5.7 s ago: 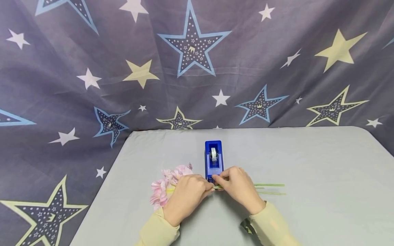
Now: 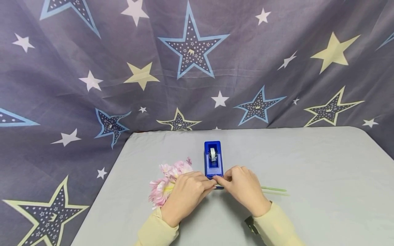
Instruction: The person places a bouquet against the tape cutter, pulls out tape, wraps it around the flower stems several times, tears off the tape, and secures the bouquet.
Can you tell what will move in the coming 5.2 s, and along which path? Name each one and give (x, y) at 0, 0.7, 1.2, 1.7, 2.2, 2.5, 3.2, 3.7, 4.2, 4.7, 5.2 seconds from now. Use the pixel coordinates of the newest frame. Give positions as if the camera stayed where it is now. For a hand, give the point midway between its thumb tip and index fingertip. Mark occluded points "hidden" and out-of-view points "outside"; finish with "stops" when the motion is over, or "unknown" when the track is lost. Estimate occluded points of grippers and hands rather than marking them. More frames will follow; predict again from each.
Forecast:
pink flower bouquet: (171, 186) (166, 185) (160, 184) (158, 183) (159, 185) (159, 185) (161, 185) stops
left hand: (210, 184) (205, 179) (198, 172) (197, 169) (200, 171) stops
right hand: (213, 180) (208, 174) (204, 174) (202, 176) (202, 170) (203, 172) (204, 172) (202, 174) (200, 175) stops

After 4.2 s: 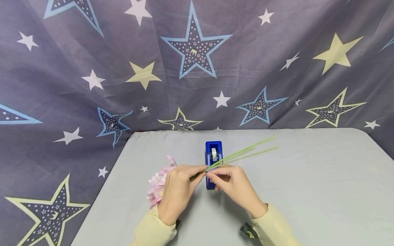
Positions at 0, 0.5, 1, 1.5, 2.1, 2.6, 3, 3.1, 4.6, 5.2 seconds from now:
pink flower bouquet: (163, 184) (163, 183) (164, 182) (164, 182) (164, 180) (166, 181) (166, 181) (167, 181) (185, 159) (191, 152)
right hand: (201, 175) (201, 174) (200, 174) (201, 176) (201, 178) (201, 178) (201, 177) (201, 176) (206, 185) (204, 186)

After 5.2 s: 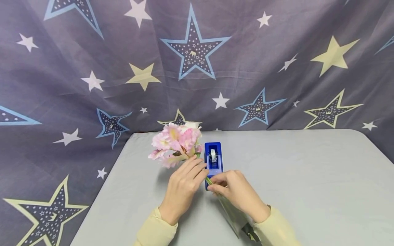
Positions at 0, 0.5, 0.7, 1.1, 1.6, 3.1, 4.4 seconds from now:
pink flower bouquet: (190, 153) (195, 146) (199, 144) (206, 139) (214, 138) (232, 138) (257, 138)
left hand: (200, 170) (201, 163) (197, 162) (207, 173) (220, 190) (234, 189) (262, 188)
right hand: (203, 187) (205, 175) (206, 173) (209, 169) (210, 167) (226, 168) (253, 167)

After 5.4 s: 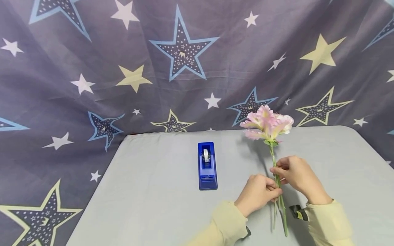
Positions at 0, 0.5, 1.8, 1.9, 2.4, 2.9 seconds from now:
pink flower bouquet: (271, 142) (277, 146) (285, 156) stops
left hand: (275, 192) (286, 195) (295, 204) stops
right hand: (267, 172) (276, 174) (285, 182) stops

